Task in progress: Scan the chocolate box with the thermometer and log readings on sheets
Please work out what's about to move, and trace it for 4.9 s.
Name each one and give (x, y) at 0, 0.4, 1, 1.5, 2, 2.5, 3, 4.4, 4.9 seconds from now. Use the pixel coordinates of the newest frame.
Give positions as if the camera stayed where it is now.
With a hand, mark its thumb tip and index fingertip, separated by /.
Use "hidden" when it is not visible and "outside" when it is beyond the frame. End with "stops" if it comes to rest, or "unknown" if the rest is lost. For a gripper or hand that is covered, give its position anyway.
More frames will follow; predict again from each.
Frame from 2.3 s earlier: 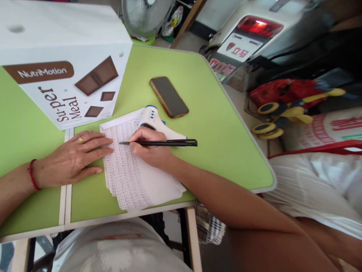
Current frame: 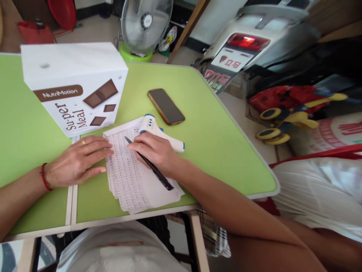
white NutriMotion chocolate box: (76, 88) (76, 88) (84, 96) (90, 102) (91, 100) (90, 100) (90, 99) hidden (75, 84)
black pen: (149, 163) (138, 166) (138, 166) (138, 166) (138, 166) (138, 166) (138, 166) (138, 166) (149, 161)
white and blue infrared thermometer: (159, 132) (150, 132) (152, 116) (101, 171) (103, 167) (104, 167) (105, 167) (148, 131) (152, 129)
left hand: (105, 169)/(115, 155) (77, 127)/(23, 81) unknown
right hand: (136, 148)/(129, 149) (150, 141)/(142, 126) (149, 134)/(148, 118) (89, 170)/(97, 171) (90, 167)/(96, 162) (91, 165)/(96, 163) (91, 165)/(96, 163) (150, 142)/(151, 130) (146, 154)/(134, 149)

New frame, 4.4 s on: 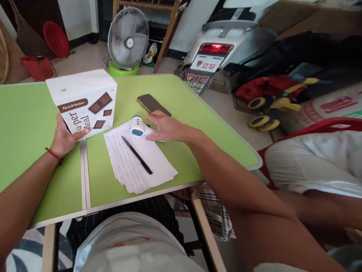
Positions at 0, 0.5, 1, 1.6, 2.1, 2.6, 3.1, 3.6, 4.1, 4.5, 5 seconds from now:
black pen: (137, 155) (146, 151) (154, 137) stops
right hand: (146, 139)/(145, 129) (143, 146)/(132, 144) (146, 132)/(135, 137) (133, 141)/(132, 141) (133, 142)/(131, 142) (133, 142)/(132, 143) stops

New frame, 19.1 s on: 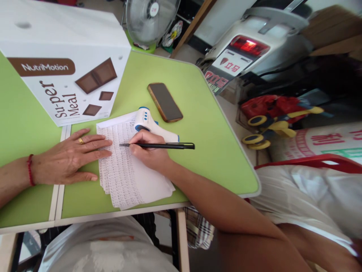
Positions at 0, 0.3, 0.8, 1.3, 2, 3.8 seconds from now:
black pen: (157, 145) (157, 145) (159, 145) (159, 146) (160, 143) (139, 153)
right hand: (132, 145)/(132, 147) (132, 145)/(132, 147) (134, 144)/(134, 147) (133, 146)/(133, 147) (134, 144)/(135, 146) (150, 135)/(148, 119)

